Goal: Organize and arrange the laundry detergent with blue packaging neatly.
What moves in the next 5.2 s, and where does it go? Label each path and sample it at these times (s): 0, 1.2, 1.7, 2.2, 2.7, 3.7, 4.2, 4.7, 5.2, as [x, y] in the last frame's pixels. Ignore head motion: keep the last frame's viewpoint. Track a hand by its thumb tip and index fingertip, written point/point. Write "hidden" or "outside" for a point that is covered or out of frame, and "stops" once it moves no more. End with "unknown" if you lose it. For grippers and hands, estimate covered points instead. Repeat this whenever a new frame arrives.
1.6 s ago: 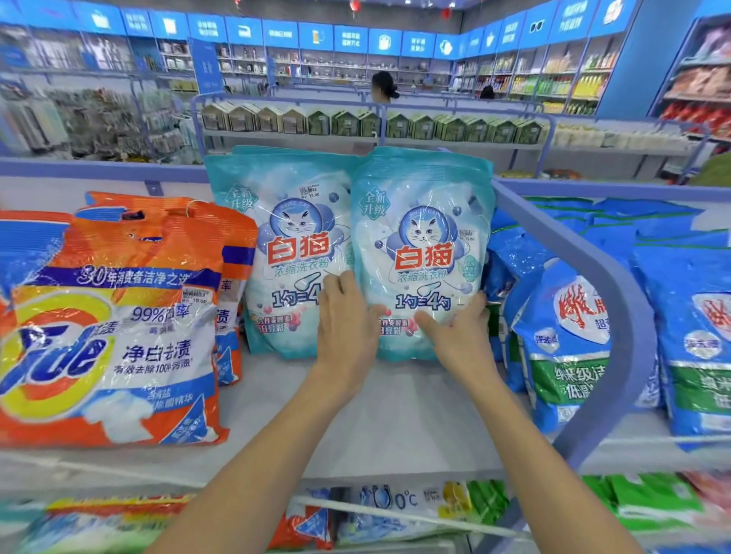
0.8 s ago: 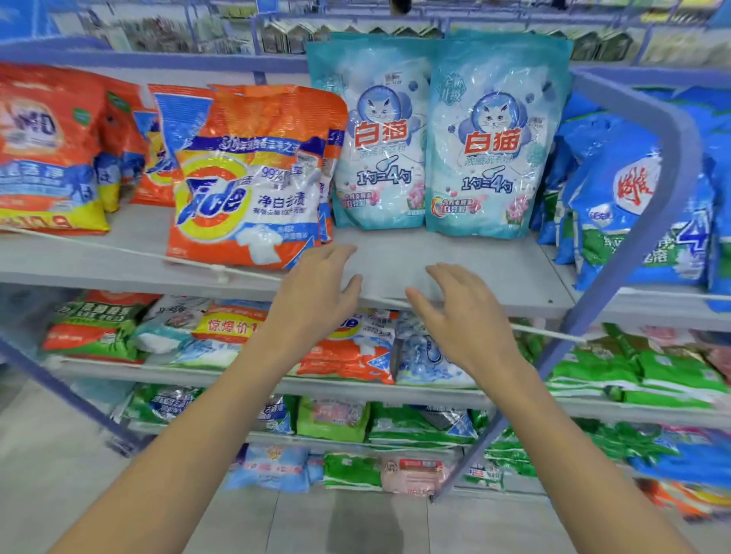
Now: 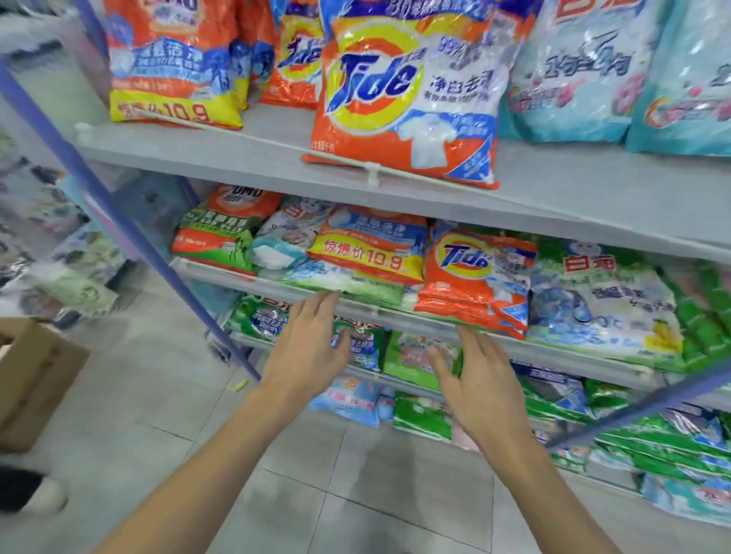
teal White Cat detergent pouch: [291, 232] [289, 225] [286, 244] [292, 293] [332, 316] [667, 87] [618, 50] [591, 57] [578, 53]
left hand: [344, 326]/[332, 290] [267, 246]/[278, 230] [280, 276]/[285, 252] [277, 315]/[287, 308] [307, 360]/[318, 330] [659, 71]/[626, 98] [601, 39]/[587, 16] [614, 55]/[531, 13] [591, 148]/[521, 37]
right hand: [428, 349]/[454, 326] [307, 238]/[327, 247] [300, 254]/[303, 252] [305, 333]/[307, 313] [341, 351]/[362, 323] outside [639, 89]/[671, 39] [635, 74]/[659, 65] [595, 138]/[635, 80]

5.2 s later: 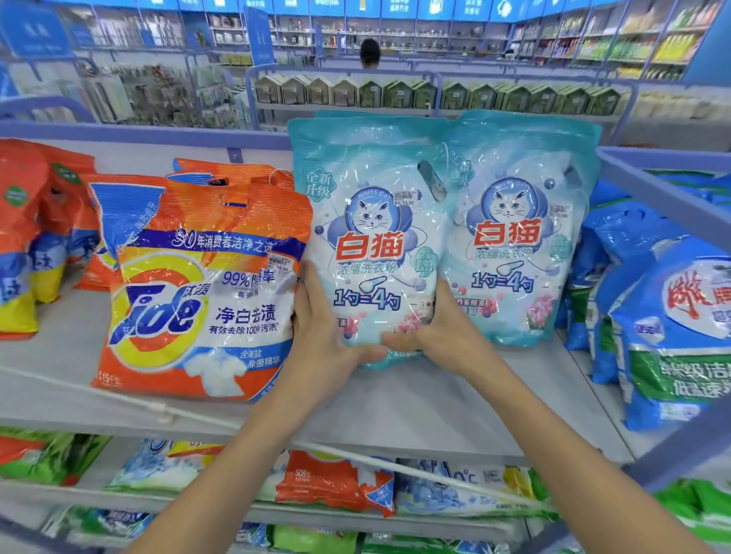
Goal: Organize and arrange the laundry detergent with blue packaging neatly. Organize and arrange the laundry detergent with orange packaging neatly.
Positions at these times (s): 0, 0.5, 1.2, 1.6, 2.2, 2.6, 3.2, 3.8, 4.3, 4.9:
small orange Tide detergent bag: [331, 480] [331, 480] [331, 480] [331, 480] [340, 453] [341, 452] outside outside outside outside
left hand: [384, 353]/[307, 261] [378, 357]/[320, 289] [276, 541]/[251, 469] outside/[210, 541] [293, 471]/[288, 462] [332, 458]/[313, 454] outside outside outside outside
right hand: [384, 346]/[411, 288] [386, 346]/[419, 304] [388, 533]/[416, 461] outside/[383, 513] [371, 469]/[392, 472] [363, 458]/[377, 467] outside/[358, 552] outside outside outside/[16, 255]

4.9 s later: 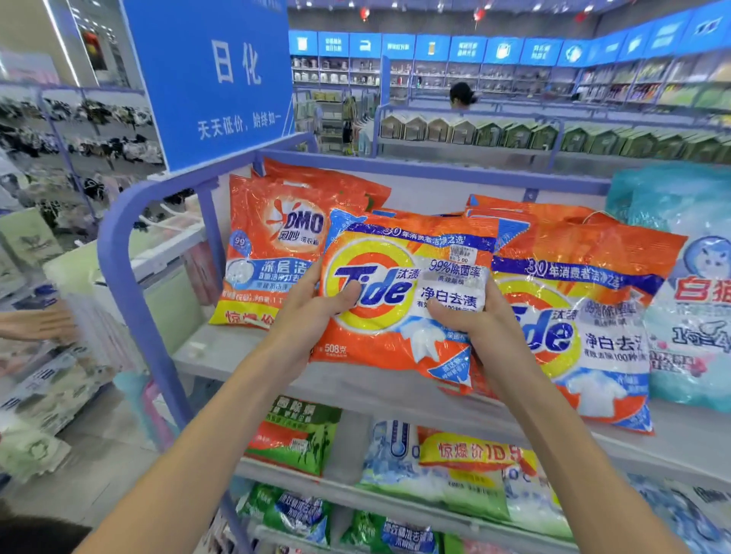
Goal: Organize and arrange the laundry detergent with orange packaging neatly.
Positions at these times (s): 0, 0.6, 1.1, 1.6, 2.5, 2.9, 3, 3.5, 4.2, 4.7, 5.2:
small orange Tide detergent bag: [405, 295] [415, 267] [410, 274] [409, 282] [407, 283] [406, 286] [407, 285] [388, 298] stops
orange OMO detergent bag with blue and yellow bands: [474, 451] [474, 451] [474, 451] [474, 451] [474, 451] [474, 451] [474, 451] [474, 451] [474, 451] [474, 451] [475, 435]
left hand: [364, 286]/[354, 261] [388, 252]/[381, 231] [409, 284]/[366, 227] [408, 304]/[392, 255] [406, 306]/[377, 262] [392, 318]/[378, 275] [384, 322]/[372, 283] [353, 414]/[337, 371] outside/[400, 492] [454, 500]/[430, 460] [451, 442]/[442, 446]
right hand: [426, 310]/[441, 273] [440, 254]/[470, 235] [447, 238]/[473, 240] [421, 267]/[478, 242] [417, 311]/[437, 275] [422, 319]/[433, 293] [425, 323]/[431, 304] [431, 424]/[434, 392] outside/[537, 539] [523, 499]/[532, 471] [512, 442]/[519, 463]

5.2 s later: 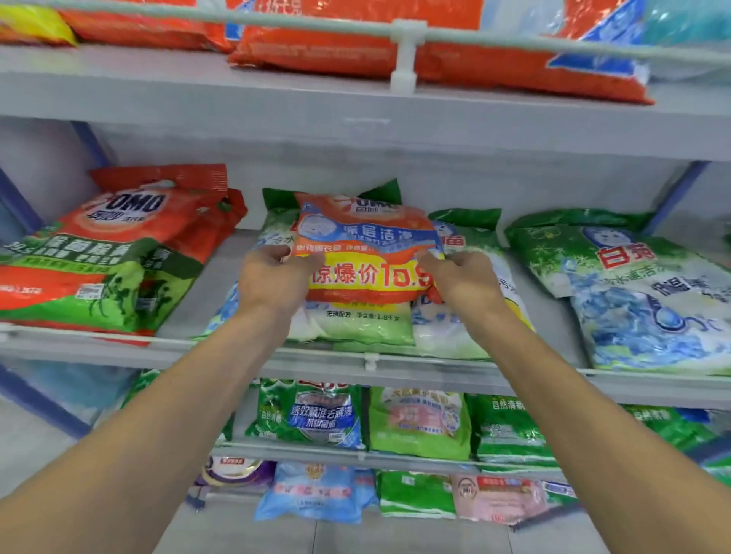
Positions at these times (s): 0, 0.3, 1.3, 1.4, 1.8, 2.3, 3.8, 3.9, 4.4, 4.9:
orange OMO detergent bag with blue and yellow bands: [365, 246] [363, 292] [284, 408] [213, 438] outside outside outside outside outside outside
left hand: [324, 249]/[309, 254] [320, 301]/[310, 298] outside/[177, 392] outside/[73, 408] unknown
right hand: [418, 247]/[429, 275] [415, 310]/[417, 294] [354, 459]/[367, 405] [306, 482]/[330, 416] unknown

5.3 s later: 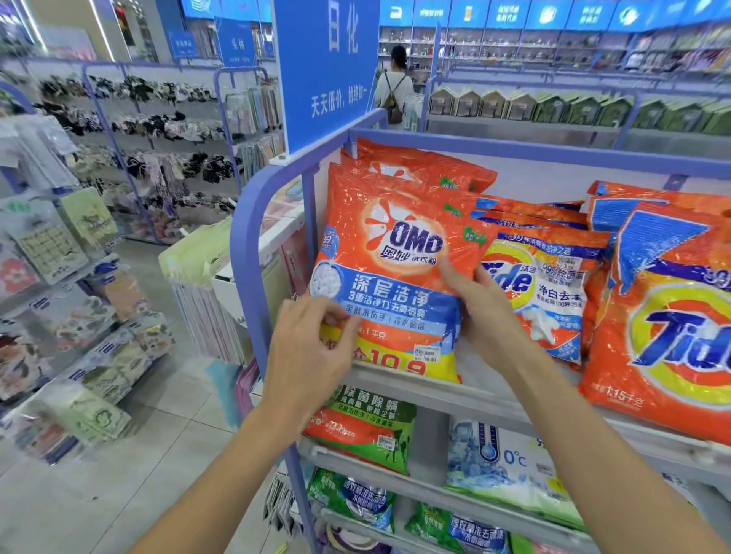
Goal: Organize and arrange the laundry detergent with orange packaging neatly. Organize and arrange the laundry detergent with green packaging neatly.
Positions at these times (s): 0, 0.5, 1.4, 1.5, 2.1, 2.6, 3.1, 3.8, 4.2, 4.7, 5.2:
orange OMO detergent bag with blue and yellow bands: [394, 280] [380, 282] [381, 281] [382, 281] [365, 265] stops
left hand: [356, 310]/[339, 306] [334, 221]/[334, 231] [372, 299]/[323, 253] [374, 312]/[326, 260] [399, 462]/[374, 402] outside outside outside outside outside outside/[713, 477]
right hand: [438, 257]/[439, 251] [442, 255]/[443, 244] [421, 295]/[445, 266] [424, 310]/[443, 277] [493, 478]/[495, 417] outside outside outside outside outside outside

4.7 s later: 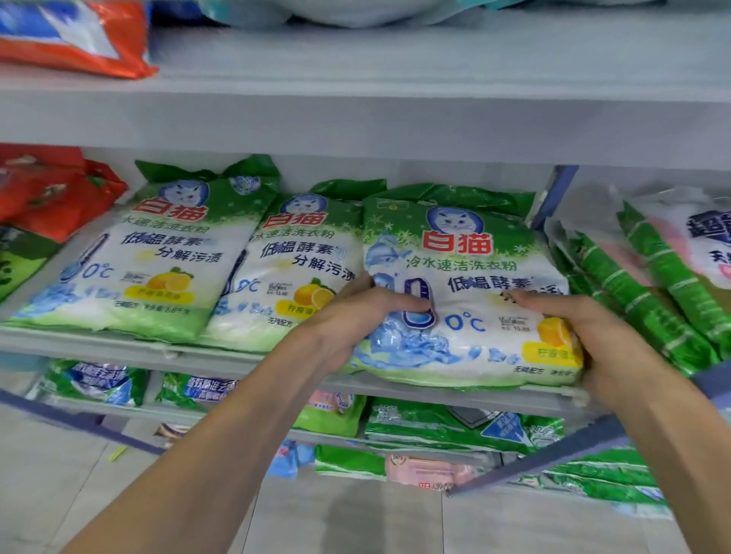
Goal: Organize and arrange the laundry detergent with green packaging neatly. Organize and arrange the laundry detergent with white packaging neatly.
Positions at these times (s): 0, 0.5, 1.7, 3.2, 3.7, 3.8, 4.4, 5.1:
green and white White Cat detergent bag: [466, 291] [332, 255] [238, 259] stops
left hand: [435, 305]/[413, 287] [248, 262]/[257, 217] [135, 226]/[122, 265] outside unknown
right hand: [503, 298]/[497, 302] [361, 245]/[370, 236] [240, 272]/[271, 276] outside/[235, 412] unknown

